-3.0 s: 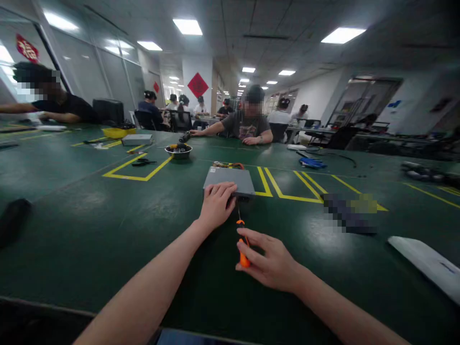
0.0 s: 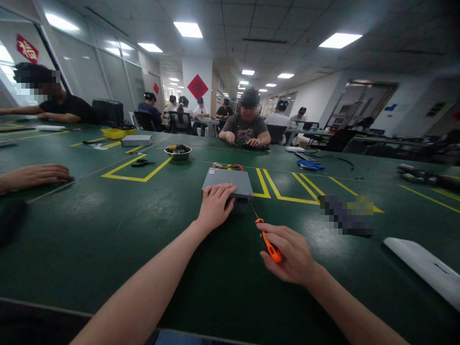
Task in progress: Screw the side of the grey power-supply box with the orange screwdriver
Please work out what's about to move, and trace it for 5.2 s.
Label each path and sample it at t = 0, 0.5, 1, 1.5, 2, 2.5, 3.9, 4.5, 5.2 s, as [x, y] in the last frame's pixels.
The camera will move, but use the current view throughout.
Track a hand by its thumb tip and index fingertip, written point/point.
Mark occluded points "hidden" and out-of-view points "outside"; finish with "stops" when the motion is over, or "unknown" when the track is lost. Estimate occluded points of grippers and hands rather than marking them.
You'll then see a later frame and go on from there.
orange screwdriver: [265, 237] [264, 236] [254, 241] stops
right hand: [265, 252]/[263, 240] [264, 250]/[258, 245] [253, 269]/[246, 247] [255, 266]/[254, 244] [261, 264]/[255, 245] [257, 266]/[248, 247] [256, 268]/[254, 250] [256, 270]/[257, 247] [253, 267]/[250, 248]

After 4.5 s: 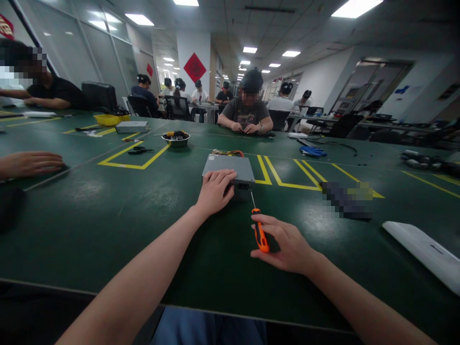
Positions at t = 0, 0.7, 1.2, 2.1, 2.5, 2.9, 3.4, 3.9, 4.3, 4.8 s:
orange screwdriver: [259, 225] [256, 224] [254, 225] [256, 224] [255, 223] [257, 221] [247, 224] [246, 221] stops
left hand: [232, 187]/[237, 176] [232, 186]/[237, 176] [232, 185]/[237, 176] [233, 185]/[238, 176] [233, 186]/[237, 176] [233, 186]/[237, 177] [233, 185]/[237, 176] [233, 185]/[238, 176] [229, 180]/[236, 172] [226, 178]/[231, 182]
right hand: [256, 252]/[257, 230] [253, 249]/[250, 232] [250, 252]/[250, 232] [248, 252]/[252, 231] [247, 249]/[250, 231] [252, 244]/[248, 226] [244, 251]/[241, 228] [243, 251]/[237, 226] [239, 248]/[236, 236] [245, 248]/[237, 229]

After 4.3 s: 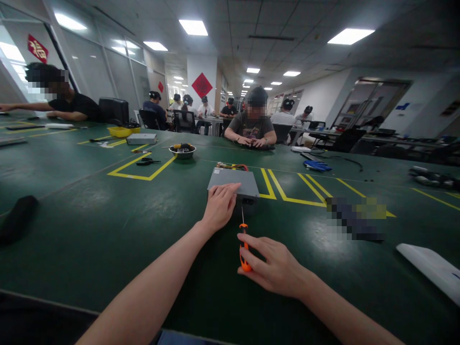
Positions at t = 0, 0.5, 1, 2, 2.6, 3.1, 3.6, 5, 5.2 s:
orange screwdriver: [244, 241] [248, 240] [249, 242] [250, 239] [245, 243] [247, 242] [270, 242] [264, 244] [264, 247]
left hand: [234, 196]/[241, 187] [230, 193]/[236, 197] [232, 194]/[236, 197] [238, 199]/[242, 190] stops
right hand: [244, 269]/[241, 255] [250, 269]/[242, 248] [248, 268]/[241, 247] [247, 262]/[243, 247] [242, 275]/[244, 253] [244, 270]/[244, 247] [270, 265]/[263, 248] [264, 276]/[254, 246] [260, 283]/[256, 246]

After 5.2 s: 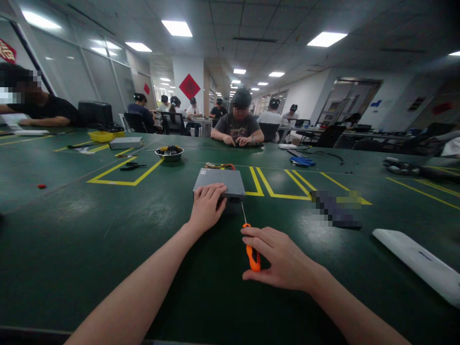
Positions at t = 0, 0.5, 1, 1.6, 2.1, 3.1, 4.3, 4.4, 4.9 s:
right hand: [247, 278]/[243, 243] [248, 279]/[241, 247] [247, 275]/[240, 248] [248, 279]/[242, 251] [250, 271]/[241, 252] [250, 271]/[243, 245] [251, 270]/[242, 247] [249, 274]/[245, 247] [253, 260]/[247, 249]

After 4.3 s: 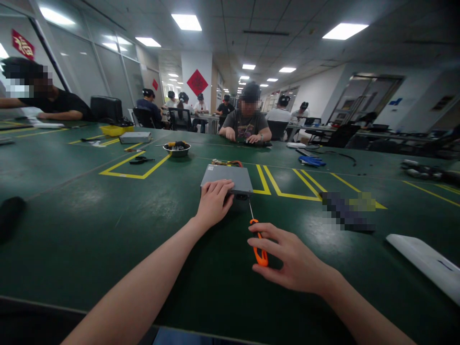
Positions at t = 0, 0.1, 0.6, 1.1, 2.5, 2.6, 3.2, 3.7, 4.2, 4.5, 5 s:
orange screwdriver: [257, 238] [256, 237] [262, 237] [252, 237] [244, 237] [244, 237] [238, 237] stops
right hand: [257, 267]/[248, 244] [255, 271]/[251, 245] [259, 257]/[254, 246] [254, 272]/[252, 245] [246, 263]/[240, 247] [245, 263]/[239, 247] [235, 268]/[235, 247] [234, 269]/[232, 248] [237, 265]/[237, 250] [236, 267]/[232, 250] [234, 270]/[232, 251]

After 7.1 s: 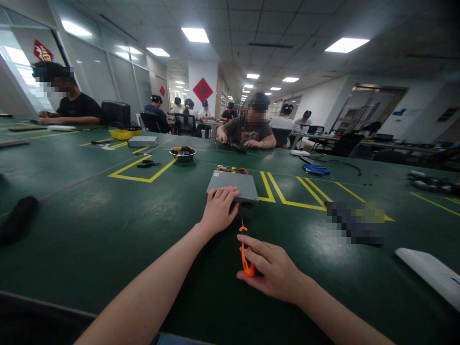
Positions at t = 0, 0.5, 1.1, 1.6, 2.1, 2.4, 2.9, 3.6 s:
orange screwdriver: [245, 246] [249, 246] [245, 246] [245, 246] [249, 244] [268, 248] [265, 246] [256, 249]
right hand: [242, 277]/[242, 256] [247, 277]/[246, 252] [245, 276]/[236, 255] [243, 279]/[240, 254] [247, 276]/[244, 250] [267, 271]/[262, 253] [264, 273]/[258, 253] [255, 279]/[247, 257]

